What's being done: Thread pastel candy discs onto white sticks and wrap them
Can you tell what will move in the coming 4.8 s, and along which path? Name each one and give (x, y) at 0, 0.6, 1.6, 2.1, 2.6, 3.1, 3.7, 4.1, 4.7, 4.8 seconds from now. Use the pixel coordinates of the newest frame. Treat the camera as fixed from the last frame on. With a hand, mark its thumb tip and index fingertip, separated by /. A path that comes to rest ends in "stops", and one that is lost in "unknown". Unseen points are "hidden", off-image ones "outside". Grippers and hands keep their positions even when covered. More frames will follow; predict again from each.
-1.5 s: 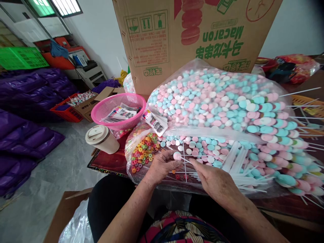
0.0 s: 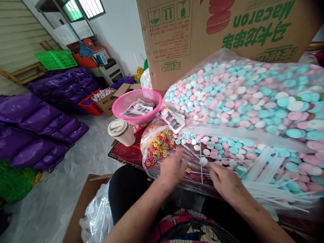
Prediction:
white stick with pastel candy discs: (204, 161) (194, 166) (202, 161) (199, 161) (199, 161) (209, 144) (209, 142) (209, 141) (208, 162) (206, 161)
left hand: (184, 161)/(185, 153) (184, 154)/(182, 155) (182, 150)/(182, 151) (191, 160)/(194, 157) (200, 154)/(197, 154) (178, 142)/(180, 140) (195, 145)/(192, 145) (208, 154)/(206, 146) (198, 153)/(192, 146) (197, 153)/(192, 146)
right hand: (209, 169)/(207, 173) (203, 171)/(203, 179) (210, 168)/(207, 175) (209, 171)/(203, 174) (204, 167)/(198, 170) (213, 148)/(211, 152) (207, 148)/(205, 148) (204, 149)/(207, 155) (214, 166)/(217, 177) (214, 169)/(214, 177)

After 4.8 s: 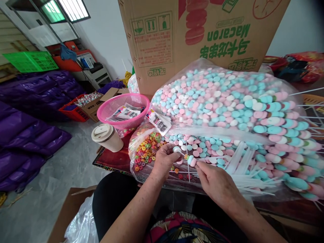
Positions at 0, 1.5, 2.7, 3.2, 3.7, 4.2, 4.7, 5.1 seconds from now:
white stick with pastel candy discs: (191, 161) (181, 161) (191, 164) (183, 165) (182, 165) (183, 166) (190, 164) (184, 168)
left hand: (183, 153)/(179, 148) (174, 144)/(179, 147) (164, 154)/(166, 154) (173, 158)/(172, 155) (171, 158)/(171, 155) (176, 160)/(174, 157) (169, 164)/(171, 166) (173, 160)/(174, 158)
right hand: (198, 168)/(199, 176) (186, 166)/(187, 177) (198, 172)/(203, 182) (192, 174)/(190, 179) (194, 178)/(190, 179) (196, 179)/(191, 181) (199, 172)/(203, 184) (194, 177)/(194, 185)

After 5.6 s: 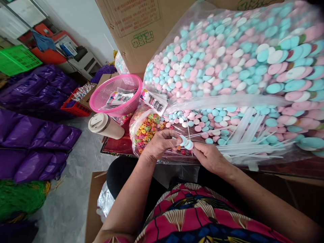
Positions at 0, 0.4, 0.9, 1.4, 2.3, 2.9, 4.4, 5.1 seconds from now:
white stick with pastel candy discs: (186, 142) (196, 136) (214, 131) (204, 138) (189, 142) (185, 143) (200, 142) (196, 143)
left hand: (181, 139)/(179, 138) (176, 148)/(176, 149) (165, 132)/(164, 129) (186, 131)/(183, 131) (186, 139)/(186, 133) (185, 128)/(186, 134) (191, 131)/(189, 129) (188, 137)/(193, 135)
right hand: (193, 148)/(194, 156) (203, 145)/(210, 156) (220, 139)/(225, 152) (214, 146)/(219, 157) (198, 149)/(197, 156) (193, 151)/(188, 155) (213, 153)/(210, 159) (208, 153)/(204, 158)

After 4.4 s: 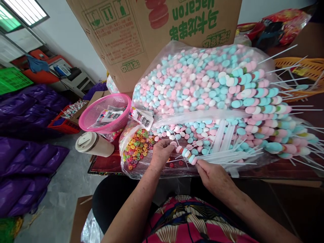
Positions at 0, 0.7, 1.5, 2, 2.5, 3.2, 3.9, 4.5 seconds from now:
white stick with pastel candy discs: (187, 155) (184, 156) (173, 158) (257, 40) (232, 68) stops
left hand: (176, 145)/(175, 143) (175, 151)/(179, 148) (175, 143)/(175, 147) (154, 140)/(152, 139) (145, 147)/(147, 148) (167, 152)/(169, 153) (162, 145)/(163, 146) (167, 146)/(166, 147)
right hand: (198, 165)/(196, 171) (194, 166)/(192, 171) (184, 167)/(180, 171) (280, 50)/(271, 65) (189, 128)/(194, 135) (171, 138)/(172, 137) unknown

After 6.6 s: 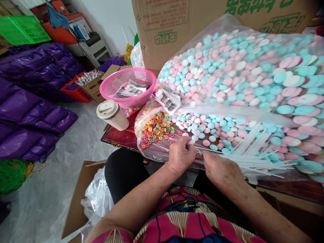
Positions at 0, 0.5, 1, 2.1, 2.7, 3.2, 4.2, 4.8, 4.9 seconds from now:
white stick with pink candy disc: (196, 146) (196, 151) (190, 152) (196, 146) (196, 148) (196, 148) (207, 146) (204, 150) (203, 151)
left hand: (192, 147)/(194, 143) (172, 142)/(174, 141) (181, 147)/(182, 148) (189, 144)/(191, 143) (185, 142)/(187, 139) (186, 141)/(187, 137) (190, 142)/(190, 142) (192, 142)/(193, 141) (192, 143)/(194, 142)
right hand: (210, 160)/(205, 161) (203, 154)/(207, 164) (195, 156)/(193, 161) (201, 152)/(200, 157) (201, 154)/(199, 159) (203, 155)/(200, 158) (212, 151)/(211, 158) (210, 156)/(208, 160) (209, 157)/(207, 160)

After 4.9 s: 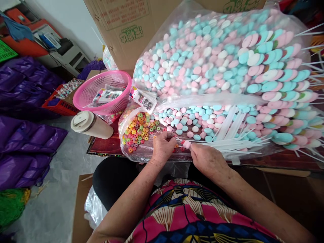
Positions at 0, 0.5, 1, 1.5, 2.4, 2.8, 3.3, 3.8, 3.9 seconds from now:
white stick with pink candy disc: (186, 144) (183, 121) (183, 119) (181, 123) (182, 140) (177, 140) (178, 139) (176, 140) (175, 141)
blue candy disc: hidden hidden (178, 127) (175, 129) (170, 133) (170, 138) (172, 136) (170, 136) (169, 137)
left hand: (175, 139)/(176, 137) (171, 130)/(174, 128) (172, 127)/(171, 127) (176, 131)/(178, 131) (171, 137)/(173, 131) (170, 142)/(172, 136) (171, 141)/(170, 131) (164, 134)/(167, 133) (164, 135)/(167, 134)
right hand: (192, 149)/(192, 152) (187, 130)/(185, 130) (181, 128)/(180, 130) (175, 132)/(173, 129) (190, 147)/(189, 149) (184, 146)/(182, 149) (187, 146)/(186, 151) (184, 147)/(185, 153) (183, 147)/(184, 153)

